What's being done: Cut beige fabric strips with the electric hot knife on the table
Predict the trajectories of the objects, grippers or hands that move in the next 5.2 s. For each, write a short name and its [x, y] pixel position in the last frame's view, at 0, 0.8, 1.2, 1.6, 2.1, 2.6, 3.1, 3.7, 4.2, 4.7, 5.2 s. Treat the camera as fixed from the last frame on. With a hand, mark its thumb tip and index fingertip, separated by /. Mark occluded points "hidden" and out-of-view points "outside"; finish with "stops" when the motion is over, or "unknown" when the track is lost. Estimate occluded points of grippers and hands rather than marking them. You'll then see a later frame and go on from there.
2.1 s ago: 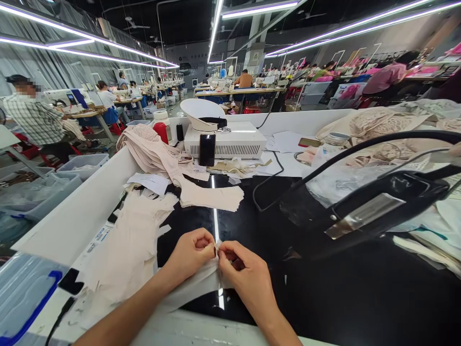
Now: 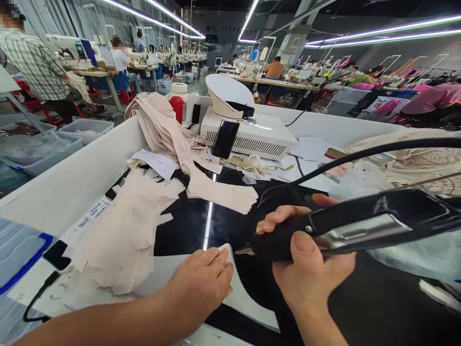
black electric hot knife: [353, 224] [323, 218] [324, 221] [362, 228] outside outside outside outside outside outside outside
beige fabric piece: [202, 274] [198, 274] [199, 274] [194, 273] [190, 274] [186, 270] [188, 274] [188, 274] [188, 273] [186, 270] [183, 271]
left hand: [234, 283]/[229, 267] [233, 284]/[229, 266] [233, 282]/[230, 265] [230, 282]/[228, 268] [229, 280]/[233, 265] [253, 342]/[262, 310] outside/[264, 315] [255, 345]/[264, 314] [257, 345]/[265, 314] [248, 303]/[253, 304] [243, 306]/[245, 311]
right hand: [289, 224]/[314, 197] [267, 217]/[285, 199] [267, 216]/[284, 201] [300, 220]/[318, 201] [370, 290]/[382, 255] [423, 344]/[440, 306] [410, 341]/[425, 300] [404, 340]/[423, 300] outside/[438, 319] outside/[427, 316] outside/[429, 319]

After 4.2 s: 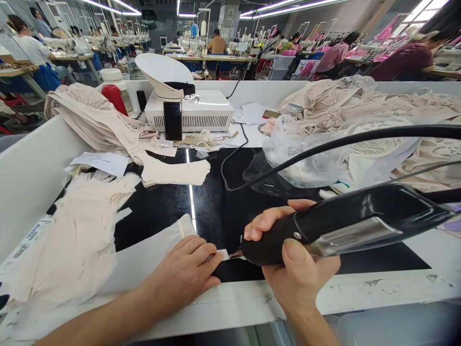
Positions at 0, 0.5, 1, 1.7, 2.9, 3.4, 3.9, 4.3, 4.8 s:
black electric hot knife: [346, 225] [342, 227] [341, 225] [319, 218] [323, 229] [323, 235] [322, 221] [303, 196] [278, 192]
beige fabric piece: [158, 252] [153, 250] [151, 252] [147, 253] [147, 253] [146, 254] [161, 254] [181, 258] [171, 264]
left hand: [221, 280]/[224, 255] [207, 253]/[214, 252] [206, 256]/[209, 260] [206, 258]/[206, 265] [207, 259]/[205, 266] [206, 259]/[206, 267] [195, 244]/[200, 245] [184, 242]/[187, 247] [203, 249]/[214, 232]
right hand: [282, 232]/[291, 205] [276, 233]/[287, 206] [276, 236]/[288, 207] [263, 224]/[276, 199] [263, 233]/[274, 207] [263, 240]/[274, 210] [268, 226]/[280, 203] [265, 201]/[276, 184] [250, 198]/[253, 189]

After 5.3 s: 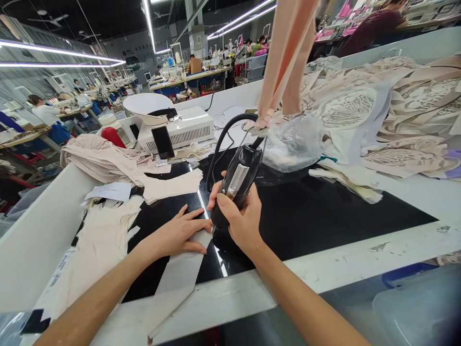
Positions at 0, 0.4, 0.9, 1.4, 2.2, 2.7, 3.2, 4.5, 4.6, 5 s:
black electric hot knife: [236, 181] [235, 182] [233, 188] [229, 192] [231, 193] [241, 204] [232, 203] [211, 182] [212, 183] [226, 181]
beige fabric piece: [180, 273] [180, 273] [182, 275] [184, 275] [185, 269] [189, 270] [189, 269] [188, 274] stops
left hand: [206, 253]/[209, 236] [207, 254]/[209, 236] [207, 255]/[214, 232] [208, 259]/[216, 225] [184, 244]/[197, 238] [187, 240]/[198, 236] [186, 243]/[196, 237] stops
right hand: [215, 192]/[222, 186] [213, 193]/[221, 186] [209, 198]/[216, 186] [206, 205]/[215, 190] [207, 208]/[216, 188] [215, 218]/[225, 193] [211, 209]/[223, 187] [190, 194]/[200, 180] [191, 194]/[200, 180] [201, 194]/[211, 179]

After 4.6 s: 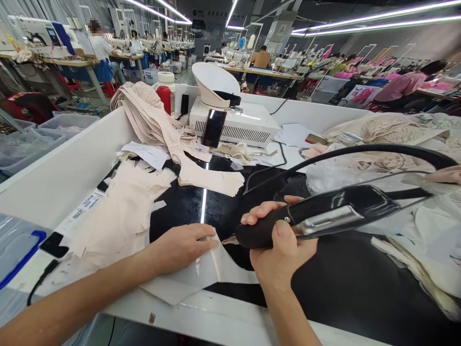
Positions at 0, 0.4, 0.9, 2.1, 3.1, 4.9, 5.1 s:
black electric hot knife: [319, 217] [343, 225] [321, 228] [388, 262] [359, 258] [407, 218] [407, 218]
beige fabric piece: [200, 273] [199, 273] [199, 278] [204, 266] [170, 264] [214, 229] [215, 210]
left hand: [204, 243]/[218, 244] [206, 245]/[218, 244] [213, 257]/[222, 258] [218, 264]/[228, 266] [226, 283]/[234, 277] [231, 199]/[231, 198] [210, 172]/[214, 168]
right hand: [273, 213]/[287, 200] [292, 220]/[308, 208] [287, 228]/[299, 211] [334, 261]/[346, 239] [313, 256]/[326, 236] unknown

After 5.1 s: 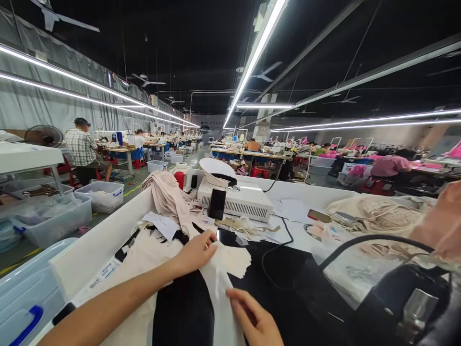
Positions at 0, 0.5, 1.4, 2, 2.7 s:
beige fabric piece: [220, 293] [215, 254] stops
left hand: [214, 247]/[216, 243] [196, 237]/[199, 234] [143, 260]/[137, 265] [142, 259]/[137, 265] [140, 255]/[134, 258]

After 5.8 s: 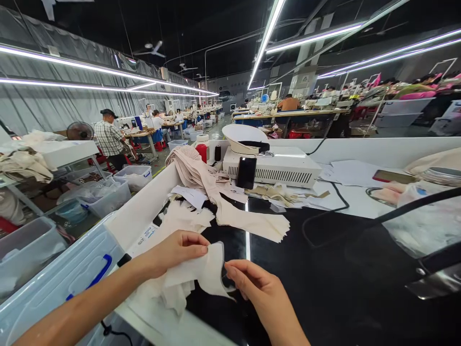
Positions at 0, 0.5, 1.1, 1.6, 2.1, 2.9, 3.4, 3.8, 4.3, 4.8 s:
beige fabric piece: [198, 269] [193, 282] [194, 276] [198, 275] [196, 276] [197, 277] [200, 278] [199, 286] [198, 308] [196, 310]
left hand: [213, 250]/[210, 253] [212, 268]/[209, 268] [201, 266]/[205, 268] [195, 272]/[197, 276] [192, 271]/[196, 276] [196, 275]/[200, 276] [199, 274]/[202, 277] [207, 278]/[206, 283] [211, 304]/[210, 302] [210, 288]/[206, 303]
right hand: [225, 265]/[222, 271] [235, 251]/[230, 262] [228, 261]/[228, 283] [219, 277]/[215, 305] [215, 281]/[212, 306] unknown

